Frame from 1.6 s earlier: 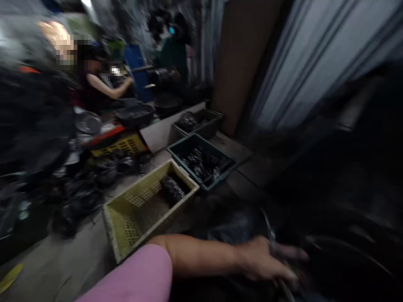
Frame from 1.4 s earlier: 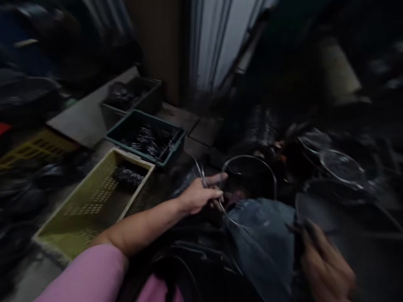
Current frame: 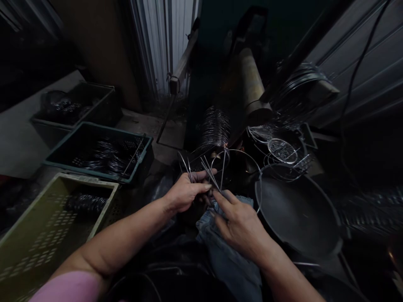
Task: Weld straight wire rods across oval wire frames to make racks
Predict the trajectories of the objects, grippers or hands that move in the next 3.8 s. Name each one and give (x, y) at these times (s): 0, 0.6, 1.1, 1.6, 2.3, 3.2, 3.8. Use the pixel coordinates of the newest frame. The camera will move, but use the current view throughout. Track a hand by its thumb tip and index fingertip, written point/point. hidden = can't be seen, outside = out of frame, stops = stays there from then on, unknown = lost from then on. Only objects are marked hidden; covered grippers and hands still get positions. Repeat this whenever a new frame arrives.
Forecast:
oval wire frame: (235, 181) (238, 181) (235, 180) (213, 189) (210, 186) (211, 176) (205, 174)
bunch of straight wire rods: (210, 174) (213, 171) (212, 170) (209, 186) (204, 187) (207, 176) (177, 158)
left hand: (214, 187)/(217, 171) (217, 182)/(220, 168) (217, 180)/(219, 166) (191, 189)/(194, 175) (186, 186)/(191, 173) (189, 175)/(193, 164) (185, 180)/(192, 178)
right hand: (217, 211)/(211, 192) (219, 206)/(212, 188) (220, 204)/(213, 188) (217, 224)/(212, 203) (212, 217)/(212, 207) (216, 205)/(214, 191) (199, 183)/(189, 175)

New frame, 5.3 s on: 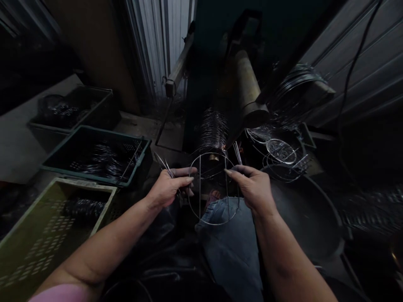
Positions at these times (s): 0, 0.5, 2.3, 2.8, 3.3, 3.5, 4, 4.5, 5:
oval wire frame: hidden hidden (175, 205) (197, 206) (220, 208) (222, 210) (217, 211) (225, 197) (232, 184)
oval wire frame: hidden hidden hidden hidden hidden (178, 206) (173, 204) (175, 191) (184, 177)
bunch of straight wire rods: (238, 156) (236, 152) (237, 182) (219, 192) (253, 205) (260, 211) (208, 206) (201, 193) (206, 178)
left hand: (194, 179)/(196, 170) (195, 171)/(197, 163) (170, 197)/(176, 179) unknown
right hand: (227, 169)/(229, 169) (227, 160)/(231, 162) (223, 193)/(222, 190) (205, 208)/(206, 203) (245, 221)/(238, 222) (250, 228)/(246, 221) (206, 249)/(205, 228) (207, 231)/(200, 210) (215, 213)/(206, 197)

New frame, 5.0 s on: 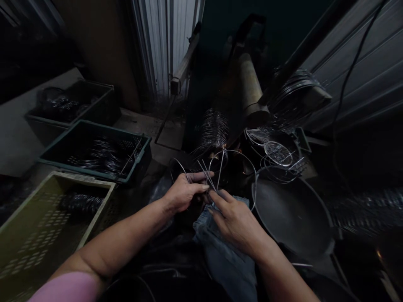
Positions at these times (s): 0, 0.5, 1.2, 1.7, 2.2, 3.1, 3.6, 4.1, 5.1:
oval wire frame: (232, 181) (232, 180) (205, 188) (207, 184) (208, 177) (209, 175) (213, 171) (205, 208) (217, 179)
oval wire frame: (185, 173) (187, 174) (158, 179) (160, 176) (163, 172) (161, 175) (149, 186) (153, 185) (175, 162)
bunch of straight wire rods: (207, 174) (207, 173) (217, 178) (217, 177) (220, 169) (227, 169) (160, 163) hidden hidden
left hand: (211, 188)/(214, 174) (212, 184)/(216, 171) (184, 191)/(187, 178) (185, 188)/(188, 175) (186, 181)/(189, 169) (183, 176)/(189, 170) (172, 184)/(180, 180) (185, 195)/(190, 188) (200, 167)/(201, 162)
right hand: (214, 209)/(206, 193) (215, 206)/(207, 194) (213, 220)/(207, 199) (216, 214)/(208, 194) (218, 207)/(212, 189) (230, 209)/(219, 190) (182, 176)/(184, 179) (220, 194)/(220, 199) (224, 161)/(228, 164)

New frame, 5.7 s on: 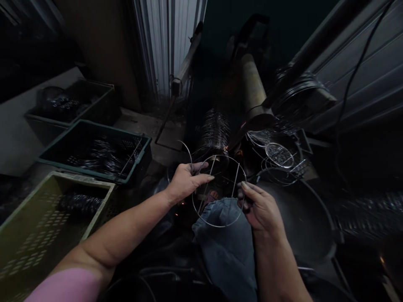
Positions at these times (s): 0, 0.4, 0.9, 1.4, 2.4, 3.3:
oval wire frame: (219, 190) (230, 186) (222, 184) (227, 185) hidden hidden
oval wire frame: (189, 159) (209, 155) (203, 162) (208, 161) (180, 218) (221, 200)
left hand: (214, 177)/(209, 164) (225, 170)/(222, 161) (219, 170)/(217, 161) (223, 167)/(220, 161) (159, 234)/(165, 220) (200, 209)/(202, 195)
right hand: (241, 185)/(239, 184) (252, 180)/(251, 181) (246, 185)/(244, 185) (250, 182)/(248, 182) (294, 279)/(276, 257) (203, 230)/(201, 210)

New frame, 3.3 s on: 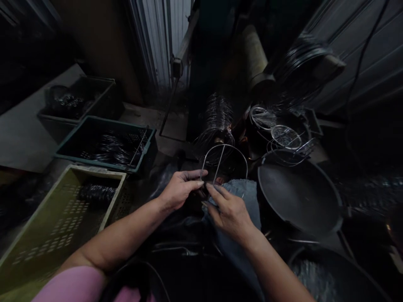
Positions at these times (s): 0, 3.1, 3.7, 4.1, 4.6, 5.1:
oval wire frame: (225, 174) (228, 172) (210, 175) (211, 167) (213, 158) (214, 156)
left hand: (206, 183)/(207, 172) (209, 176)/(208, 164) (190, 177)/(192, 166) (190, 170)/(193, 160) (191, 160)/(194, 152) (194, 156)/(196, 148)
right hand: (210, 201)/(206, 185) (280, 220)/(280, 213) (221, 201)/(214, 183) (222, 193)/(214, 178) (224, 185)/(215, 170) (227, 182)/(218, 166)

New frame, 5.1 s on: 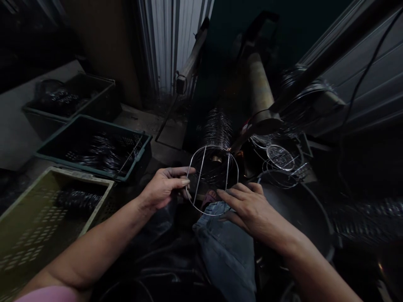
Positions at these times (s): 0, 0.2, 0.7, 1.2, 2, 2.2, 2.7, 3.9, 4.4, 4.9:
oval wire frame: (213, 180) (212, 180) (215, 177) (206, 203) (220, 183) (218, 186) (231, 191) (216, 167) stops
left hand: (191, 180)/(194, 170) (191, 181)/(194, 171) (159, 176)/(180, 178) (189, 189)/(191, 182) (200, 168)/(202, 164) (201, 171)/(202, 165) (225, 176)/(222, 168) (198, 163)/(200, 148) (198, 167)/(200, 151) (198, 166)/(201, 152)
right hand: (224, 210)/(216, 193) (226, 210)/(218, 194) (185, 179)/(188, 184) (225, 190)/(222, 195) (231, 164)/(232, 171) (231, 170)/(233, 175) (248, 180)/(248, 183) (221, 180)/(227, 171) (222, 178)/(226, 169) (224, 177)/(229, 166)

